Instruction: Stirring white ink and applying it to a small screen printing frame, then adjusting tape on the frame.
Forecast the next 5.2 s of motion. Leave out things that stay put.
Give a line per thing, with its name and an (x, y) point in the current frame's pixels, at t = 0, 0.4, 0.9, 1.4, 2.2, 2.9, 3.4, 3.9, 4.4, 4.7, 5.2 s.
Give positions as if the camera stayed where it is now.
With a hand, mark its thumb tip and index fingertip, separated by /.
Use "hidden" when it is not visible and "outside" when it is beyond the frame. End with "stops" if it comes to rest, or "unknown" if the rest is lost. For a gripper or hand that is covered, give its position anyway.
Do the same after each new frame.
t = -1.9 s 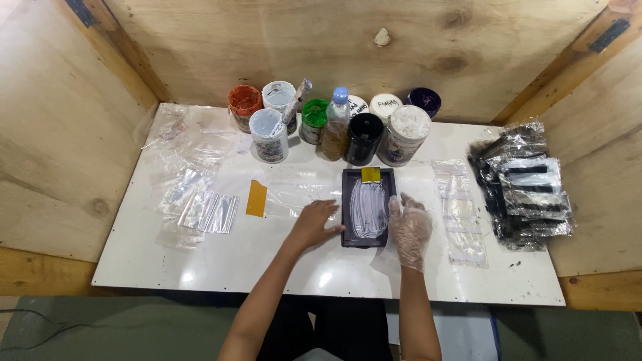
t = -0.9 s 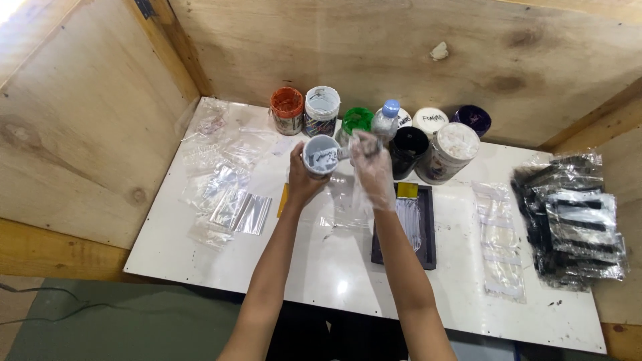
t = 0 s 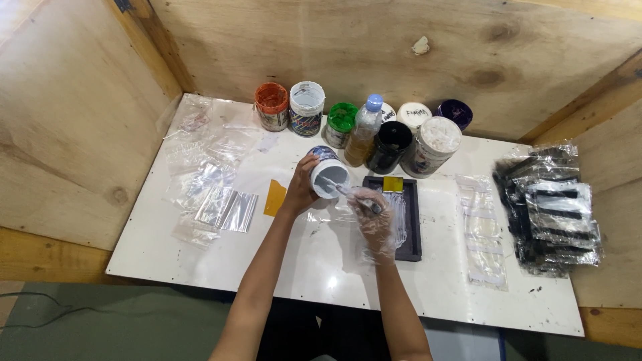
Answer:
long ink-stained spatula: (347, 193) (342, 194) (341, 188) (346, 188) (339, 189) (329, 194) (343, 187) (329, 193) (354, 188) (357, 187) (389, 184)
left hand: (331, 189)/(319, 163) (327, 189)/(313, 164) (326, 189)/(312, 164) (329, 189)/(317, 161) (329, 187)/(318, 158) (326, 188)/(311, 159) (325, 188)/(309, 160) (327, 189)/(310, 155) (334, 192)/(325, 162) (336, 192)/(325, 160) (335, 182)/(320, 149)
right hand: (343, 197)/(352, 191) (336, 198)/(348, 193) (338, 186)/(350, 181) (341, 191)/(348, 185) (339, 202)/(337, 192) (325, 204)/(328, 198) (339, 192)/(349, 191) (321, 202)/(325, 195) (346, 193)/(354, 187) (352, 192)/(363, 185) (423, 193)/(438, 198)

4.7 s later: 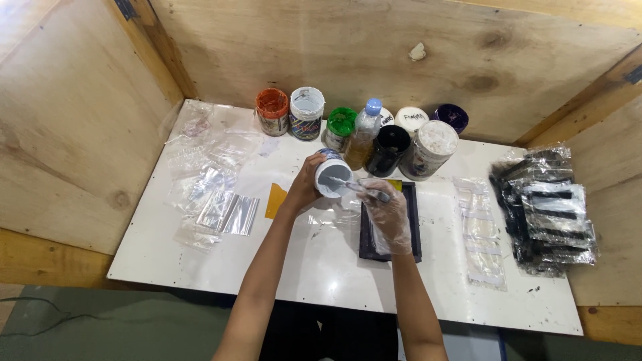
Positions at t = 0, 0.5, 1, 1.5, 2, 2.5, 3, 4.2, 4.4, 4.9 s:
open white ink jar: (332, 174) (331, 165) (331, 160) stops
long ink-stained spatula: (356, 188) (387, 185) (391, 182) (389, 179) (414, 193) (435, 232) (434, 233) (439, 235) (441, 234) (410, 194)
left hand: (335, 194)/(325, 162) (335, 184)/(319, 152) (337, 183)/(318, 146) (341, 179)/(315, 144) (332, 188)/(305, 150) (342, 204)/(321, 171) (344, 210)/(326, 181) (342, 212)/(326, 185) (340, 211)/(323, 184) (332, 208)/(317, 185)
right hand: (352, 193)/(362, 186) (420, 192)/(435, 197) (423, 192)/(433, 199) (423, 191)/(430, 199) (445, 212)/(460, 220) (470, 247)/(484, 252) (464, 248)/(471, 250) (478, 254)/(482, 256) (483, 259)/(483, 260) (461, 223)/(459, 218)

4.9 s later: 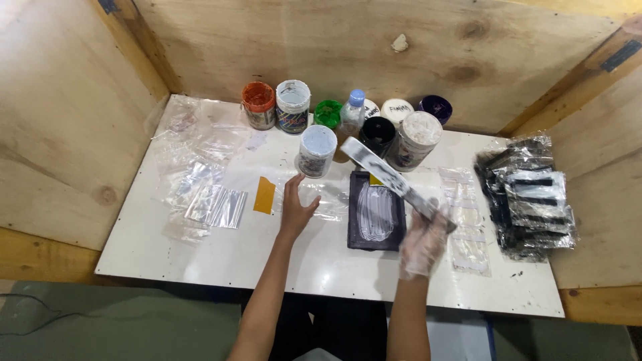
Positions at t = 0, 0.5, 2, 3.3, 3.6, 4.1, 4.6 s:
open white ink jar: (316, 151) (316, 151) (305, 138) stops
long ink-stained spatula: (395, 183) (342, 144) (329, 132) (299, 97) stops
small yellow squeegee: (376, 179) hidden (377, 175) (381, 177) (379, 183) (376, 191) (375, 210)
left hand: (319, 199)/(304, 176) (316, 197)/(302, 175) (320, 160)/(288, 132) (296, 78)/(286, 68) (312, 117)/(284, 99) (363, 244)/(360, 183) (360, 244)/(357, 188)
right hand: (443, 210)/(441, 205) (340, 131)/(351, 128) (380, 171)/(382, 169) (382, 179)/(380, 173) (375, 184)/(379, 183) (373, 192)/(371, 188) (375, 216)/(369, 211)

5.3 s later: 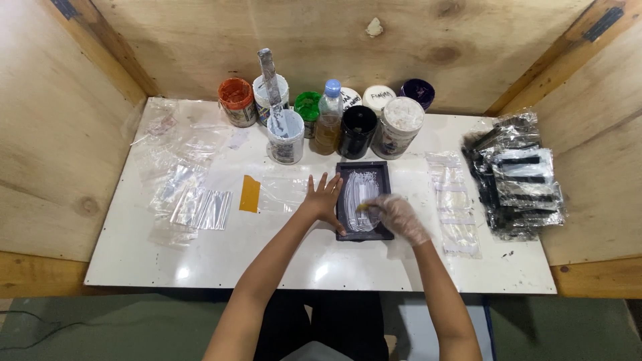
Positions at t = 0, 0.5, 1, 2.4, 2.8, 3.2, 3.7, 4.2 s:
small dark screen printing frame: (364, 201) (364, 201) (364, 201) (370, 198) (408, 207) (411, 209) (344, 197) (340, 196)
small yellow squeegee: (363, 208) (361, 165) (367, 164) stops
right hand: (367, 212)/(358, 209) (364, 163)/(361, 159) (397, 202)/(399, 196) (393, 209)/(398, 206) (431, 227)/(434, 225) (437, 227)/(443, 224) (366, 206)/(370, 203) (364, 203)/(370, 199)

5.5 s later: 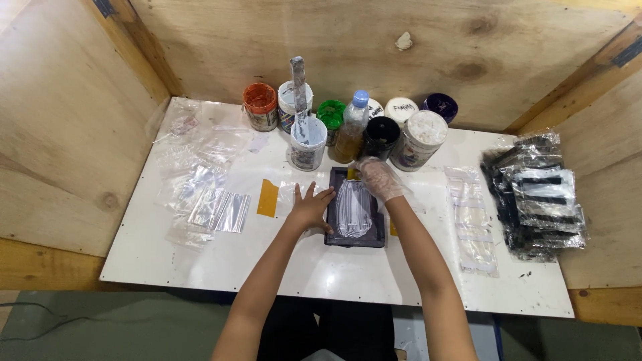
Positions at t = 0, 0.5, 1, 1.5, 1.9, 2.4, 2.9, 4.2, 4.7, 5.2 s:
small dark screen printing frame: (355, 207) (355, 207) (355, 207) (355, 207) (355, 207) (355, 207) (355, 207) (355, 207) (357, 205) (389, 205)
small yellow squeegee: (353, 173) (355, 198) (345, 247) (349, 196) (334, 239) (331, 257) (346, 179) (370, 202) stops
left hand: (333, 235)/(334, 194) (333, 236)/(334, 194) (333, 236)/(333, 194) (333, 237)/(333, 194) (332, 236)/(333, 194) (333, 235)/(334, 194) (333, 235)/(333, 193) (305, 203)/(299, 185) stops
right hand: (354, 173)/(352, 168) (355, 201)/(349, 196) (359, 230)/(352, 228) (352, 189)/(348, 185) (357, 227)/(347, 221) (359, 232)/(349, 227) (359, 170)/(354, 163) (377, 227)/(386, 221) (380, 224)/(386, 219) (405, 233)/(410, 229)

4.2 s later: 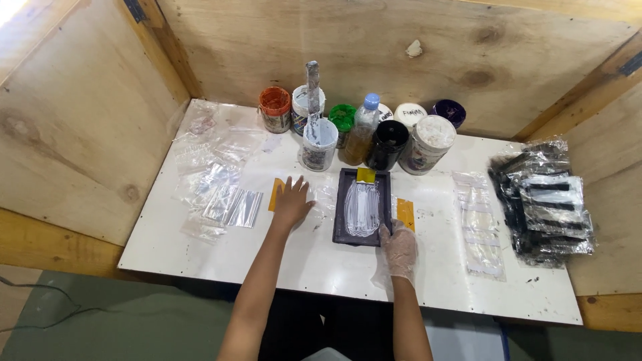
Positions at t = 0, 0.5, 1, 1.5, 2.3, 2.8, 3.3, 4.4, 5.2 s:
small dark screen printing frame: (362, 208) (364, 206) (395, 206) (398, 210) (335, 203) stops
small yellow squeegee: (366, 175) (366, 175) (366, 175) (366, 175) (366, 175) (366, 175) (366, 175) (309, 178) (307, 176)
left hand: (313, 201)/(308, 184) (311, 203)/(304, 186) (310, 202)/(304, 186) (308, 202)/(300, 183) (310, 194)/(312, 184) (309, 194)/(310, 184) (305, 213)/(310, 187) stops
right hand: (383, 227)/(392, 222) (386, 224)/(392, 220) (411, 233)/(415, 229) (419, 234)/(426, 231) (359, 218)/(364, 215) (355, 218)/(361, 213) (350, 198)/(354, 194) (331, 191)/(330, 186) (332, 192)/(330, 188)

